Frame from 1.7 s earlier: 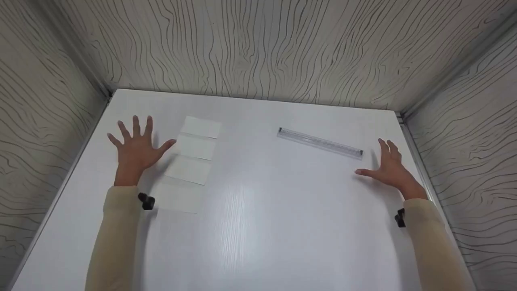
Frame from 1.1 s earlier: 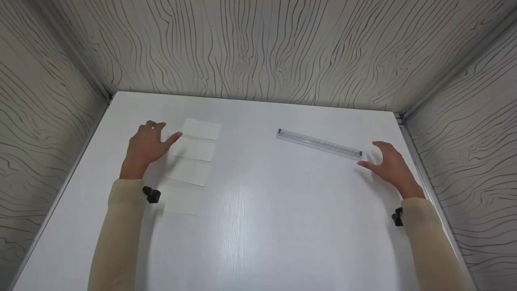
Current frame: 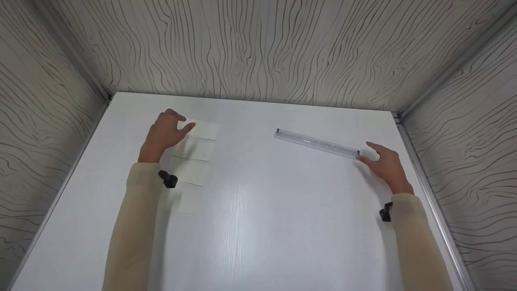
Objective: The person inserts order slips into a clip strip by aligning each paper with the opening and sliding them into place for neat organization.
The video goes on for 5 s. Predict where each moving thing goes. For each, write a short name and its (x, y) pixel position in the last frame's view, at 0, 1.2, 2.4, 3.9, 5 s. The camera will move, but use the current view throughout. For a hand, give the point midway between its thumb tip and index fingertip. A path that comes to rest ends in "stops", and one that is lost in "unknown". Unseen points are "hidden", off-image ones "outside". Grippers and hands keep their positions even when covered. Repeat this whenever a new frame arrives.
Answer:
white paper order slip: (201, 130) (201, 130) (201, 130) (201, 130) (213, 130)
left hand: (196, 130) (205, 127) (214, 131) stops

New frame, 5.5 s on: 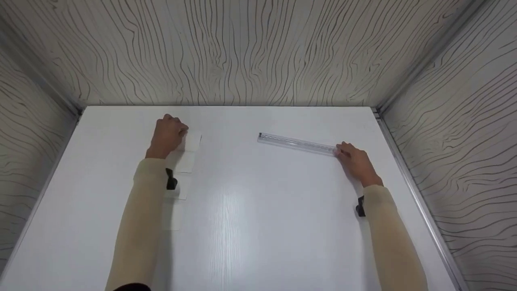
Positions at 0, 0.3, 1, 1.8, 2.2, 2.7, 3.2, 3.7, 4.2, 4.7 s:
white paper order slip: (191, 139) (194, 135) (203, 129) (217, 135) (225, 141) (235, 145) (242, 149) (242, 151) (244, 151) (248, 151)
left hand: (193, 137) (195, 133) (201, 124) (214, 136) (221, 142) (232, 147) (238, 152) (238, 153) (240, 154) (243, 154)

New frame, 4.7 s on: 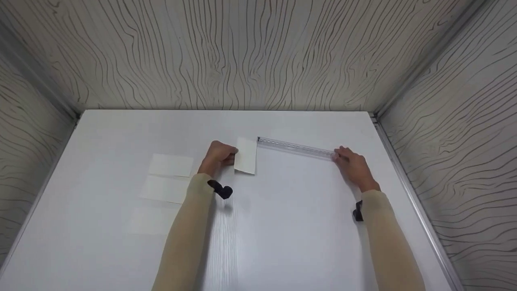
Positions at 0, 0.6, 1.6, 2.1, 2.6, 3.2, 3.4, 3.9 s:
white paper order slip: (246, 155) (249, 154) (254, 155) (258, 156) (260, 156) (262, 156) (262, 156) (266, 157)
left hand: (241, 158) (244, 157) (250, 157) (253, 158) (256, 158) (258, 158) (259, 159) (262, 159)

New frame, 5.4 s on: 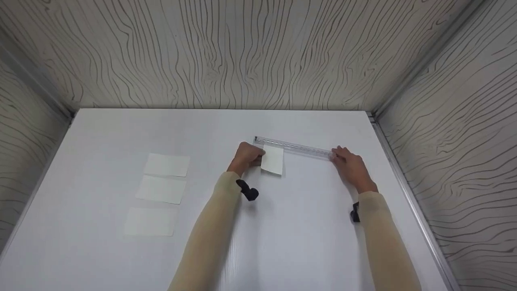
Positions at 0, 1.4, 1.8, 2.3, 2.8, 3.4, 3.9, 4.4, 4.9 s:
white paper order slip: (273, 159) (285, 161) (288, 162) (292, 162) (296, 164) (302, 164) (309, 166) (315, 167) (319, 168)
left hand: (268, 161) (279, 162) (282, 162) (284, 164) (290, 165) (293, 165) (300, 167) (306, 169) (311, 171)

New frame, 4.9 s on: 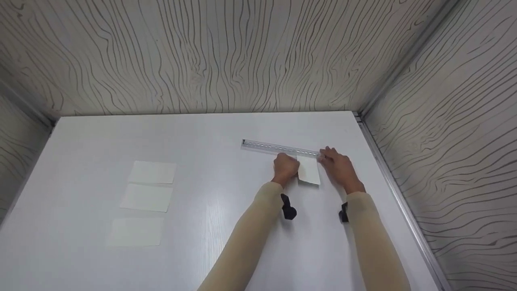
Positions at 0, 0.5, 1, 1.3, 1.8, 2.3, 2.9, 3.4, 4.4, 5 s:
left hand: (301, 172) (304, 173) (307, 172) (310, 173) (311, 173) (308, 170) (298, 163) (271, 155) (197, 149) (174, 165)

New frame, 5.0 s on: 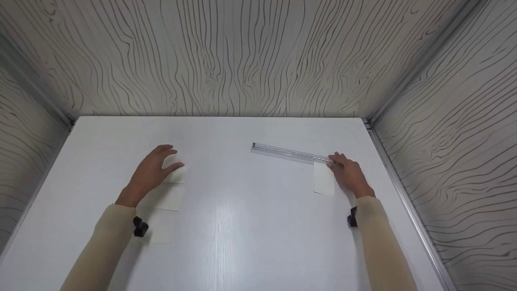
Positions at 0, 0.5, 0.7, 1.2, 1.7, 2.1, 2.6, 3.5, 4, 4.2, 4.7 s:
left hand: (186, 165) (184, 174) (183, 175) (182, 178) (184, 177) stops

